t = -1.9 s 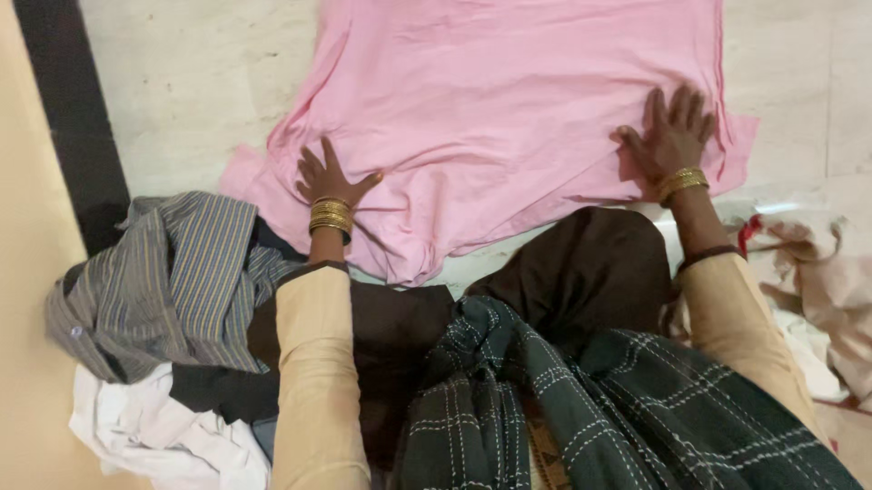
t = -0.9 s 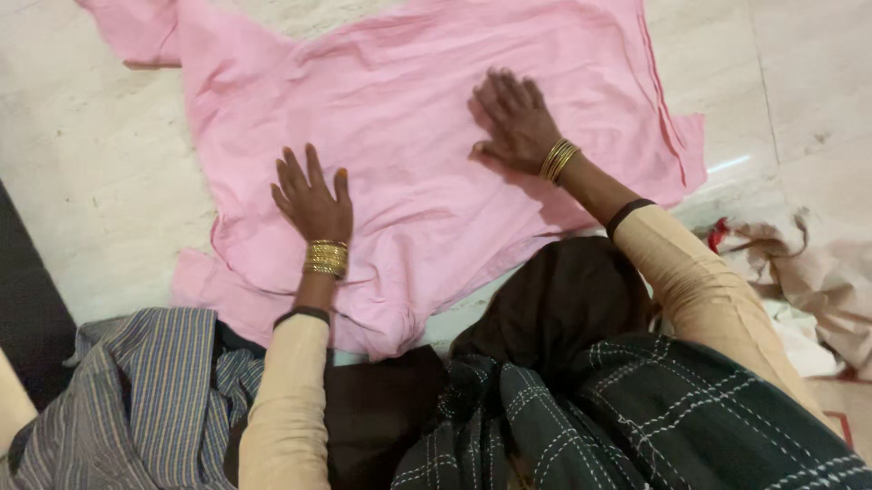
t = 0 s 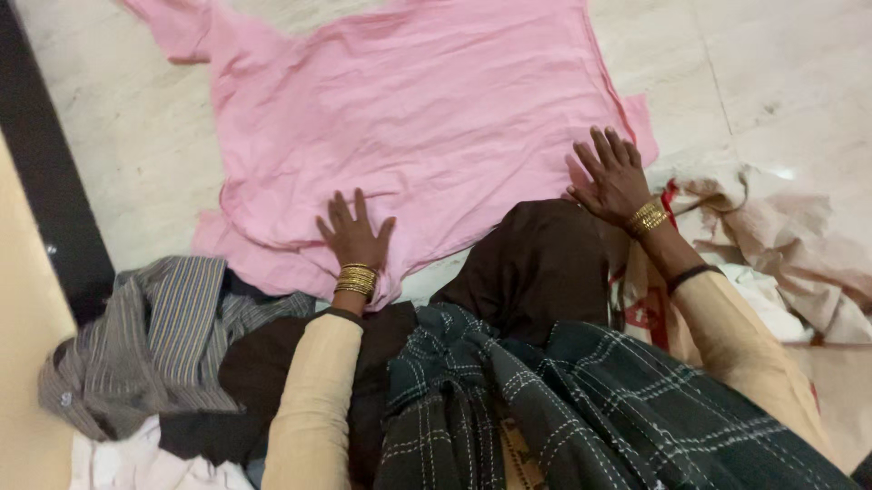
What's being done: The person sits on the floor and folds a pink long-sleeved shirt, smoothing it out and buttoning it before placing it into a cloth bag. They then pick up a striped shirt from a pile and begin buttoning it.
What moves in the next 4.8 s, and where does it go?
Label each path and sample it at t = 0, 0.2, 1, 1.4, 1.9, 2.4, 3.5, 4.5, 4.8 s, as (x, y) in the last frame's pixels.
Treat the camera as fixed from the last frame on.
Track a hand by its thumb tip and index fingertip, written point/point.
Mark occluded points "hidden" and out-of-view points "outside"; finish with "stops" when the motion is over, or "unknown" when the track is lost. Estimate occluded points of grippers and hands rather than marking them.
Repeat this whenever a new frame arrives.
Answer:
pink long-sleeved shirt: (416, 129) (435, 109) (444, 106) (455, 86) (433, 93) (423, 95) (429, 98) (469, 83) (456, 82)
left hand: (395, 217)/(355, 185) (410, 265)/(386, 223) (313, 210)/(312, 206) (446, 165)/(425, 138) (466, 190)/(433, 152) (464, 196)/(432, 156) (404, 188)/(376, 128) (345, 176)/(317, 159) (306, 180)/(304, 170)
right hand: (575, 186)/(582, 141) (589, 198)/(584, 187) (661, 125)/(658, 129) (522, 160)/(524, 123) (618, 82)/(621, 66) (512, 137)/(528, 87) (500, 131)/(516, 93) (509, 186)/(524, 132) (615, 88)/(599, 77)

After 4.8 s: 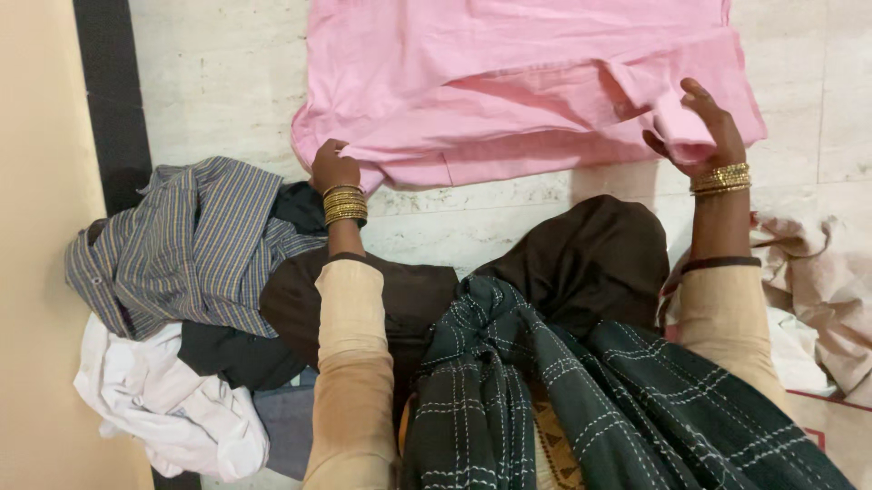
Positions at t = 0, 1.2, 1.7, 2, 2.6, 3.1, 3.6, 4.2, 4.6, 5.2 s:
pink long-sleeved shirt: (518, 75) (523, 89) (517, 102) (522, 89) (515, 100) (508, 138) (514, 158) (498, 137) (516, 129) (533, 136)
left hand: (346, 157)/(345, 146) (482, 161)/(449, 117) (490, 161)/(463, 118) (470, 134)/(444, 99) outside (407, 165)/(393, 159) (488, 158)/(453, 118) (487, 152)/(449, 111) (484, 158)/(453, 124) (505, 160)/(473, 134)
right hand: (689, 102)/(670, 88) (589, 132)/(614, 86) (611, 147)/(644, 101) (643, 104)/(668, 69) (715, 25)/(713, 27) (672, 146)/(671, 122) (640, 118)/(682, 79) (504, 58)/(515, 20) (362, 18)/(372, 6) (677, 36)/outside

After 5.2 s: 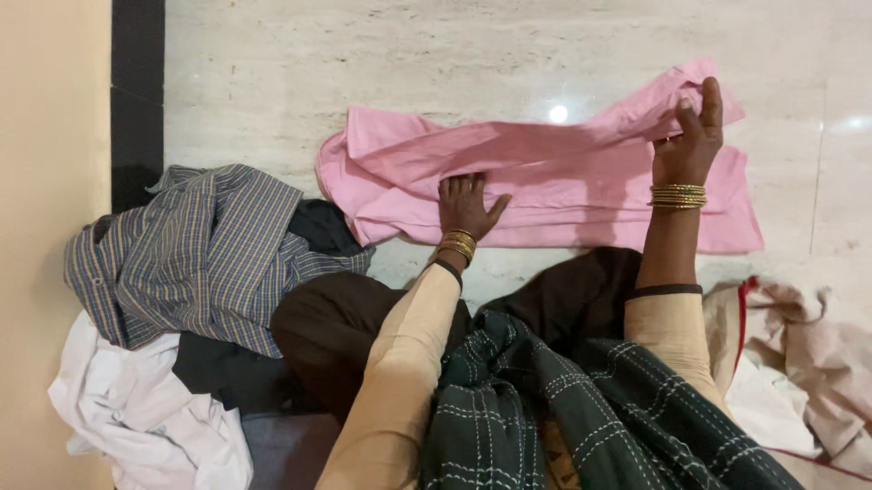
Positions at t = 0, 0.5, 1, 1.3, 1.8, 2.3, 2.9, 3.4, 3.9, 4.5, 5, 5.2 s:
pink long-sleeved shirt: (538, 177) (550, 187) (551, 202) (540, 199) (545, 193) (541, 181) (514, 181) (482, 172) (479, 171) (519, 168) (544, 195) (534, 189)
left hand: (509, 197)/(479, 169) (471, 183)/(463, 171) (492, 188)/(461, 154) (533, 201)/(507, 164) (530, 202)/(505, 165) (525, 201)/(499, 162) (467, 181)/(432, 152) (464, 160)/(440, 123) (403, 150)/(366, 123) (405, 162)/(385, 142) (496, 198)/(474, 158) (535, 188)/(515, 149)
right hand: (682, 100)/(714, 72) (703, 183)/(722, 170) (612, 190)/(636, 152) (584, 202)/(598, 154) (612, 187)/(635, 145) (612, 178)/(635, 139) (529, 170)/(552, 131) (471, 186)/(487, 144) (482, 180)/(501, 142) (467, 228)/(463, 191) (600, 176)/(629, 137) (567, 186)/(580, 141)

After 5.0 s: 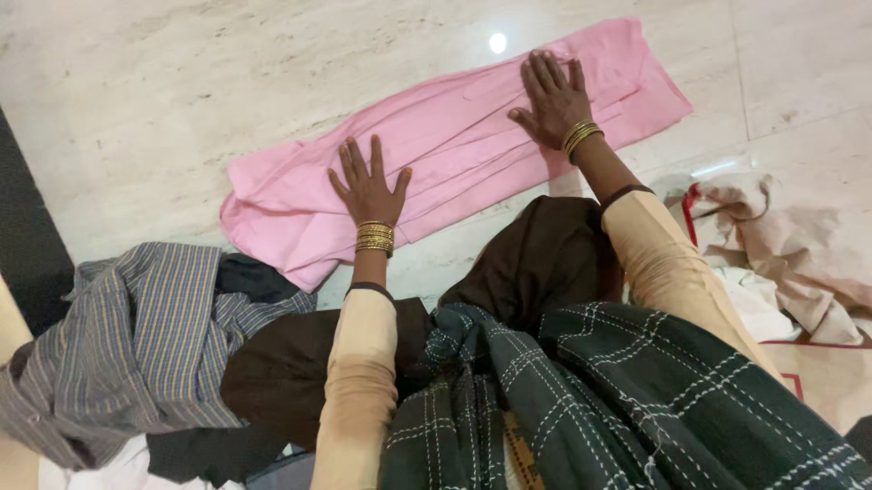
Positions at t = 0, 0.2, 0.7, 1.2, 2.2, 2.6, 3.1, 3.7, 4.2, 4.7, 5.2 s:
pink long-sleeved shirt: (456, 150) (443, 147) (446, 155) (446, 152) (443, 135) (449, 141) (406, 151) (341, 195) (372, 169) (415, 158) (412, 163)
left hand: (409, 168)/(373, 135) (442, 146)/(407, 112) (466, 146)/(430, 114) (473, 143)/(440, 107) (412, 144)/(365, 112) (470, 155)/(433, 116) (479, 170)/(442, 133) (446, 192)/(418, 171) (472, 199)/(462, 190) (418, 172)/(388, 142) (413, 176)/(382, 149)
right hand: (505, 113)/(521, 63) (475, 134)/(473, 83) (544, 75)/(568, 23) (556, 72)/(590, 26) (488, 122)/(503, 67) (593, 65)/(658, 30) (546, 98)/(581, 81) (386, 168)/(392, 131) (455, 137)/(462, 123) (417, 167)/(423, 120) (413, 173)/(418, 129)

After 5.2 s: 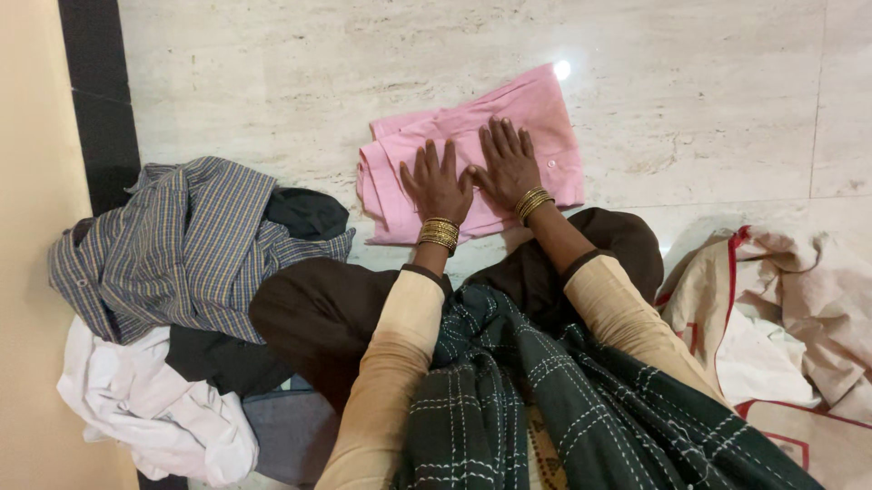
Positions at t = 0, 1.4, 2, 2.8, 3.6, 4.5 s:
pink long-sleeved shirt: (473, 158) (469, 164) (449, 155) (390, 168) (389, 195) (412, 185)
left hand: (470, 171)/(447, 138) (462, 166)/(428, 136) (478, 178)/(442, 144) (356, 149)/(342, 140) (369, 191)/(328, 168) (378, 196)/(357, 183)
right hand: (471, 168)/(487, 126) (490, 144)/(522, 102) (525, 147)/(546, 136) (416, 219)/(428, 178) (434, 178)/(451, 152) (455, 199)/(473, 177)

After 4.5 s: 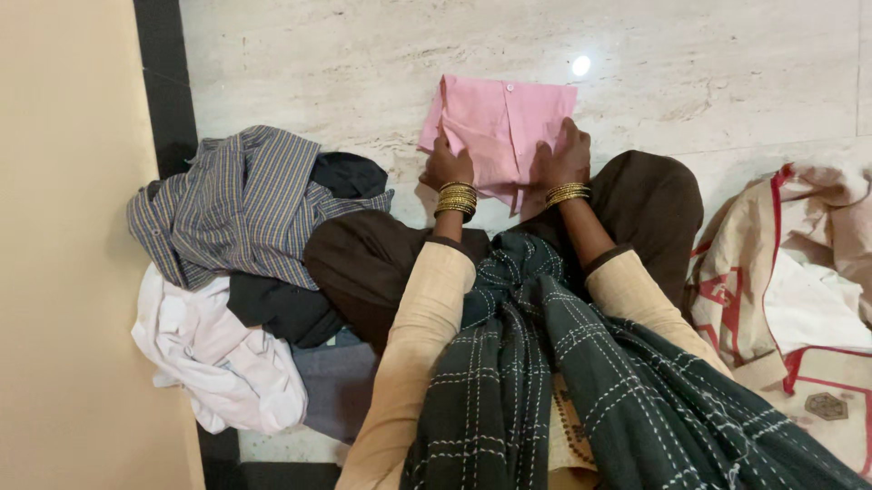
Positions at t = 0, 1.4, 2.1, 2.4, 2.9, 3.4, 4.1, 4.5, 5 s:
pink long-sleeved shirt: (501, 132) (505, 93) (519, 117) (517, 119) (516, 119) (511, 118) (505, 118) (502, 120) (507, 73)
left hand: (466, 146)/(444, 135) (471, 126)/(449, 88) (512, 118)/(495, 83) (506, 126)/(493, 93) (505, 116)/(485, 85) (501, 121)/(486, 88) (501, 123)/(489, 88) (550, 166)/(526, 111) (500, 75)/(489, 69)
right hand: (548, 143)/(566, 119) (560, 107)/(566, 101) (515, 110)/(524, 68) (512, 116)/(521, 75) (514, 111)/(526, 71) (509, 118)/(522, 77) (502, 124)/(501, 86) (578, 90)/(588, 73) (580, 92)/(574, 91)

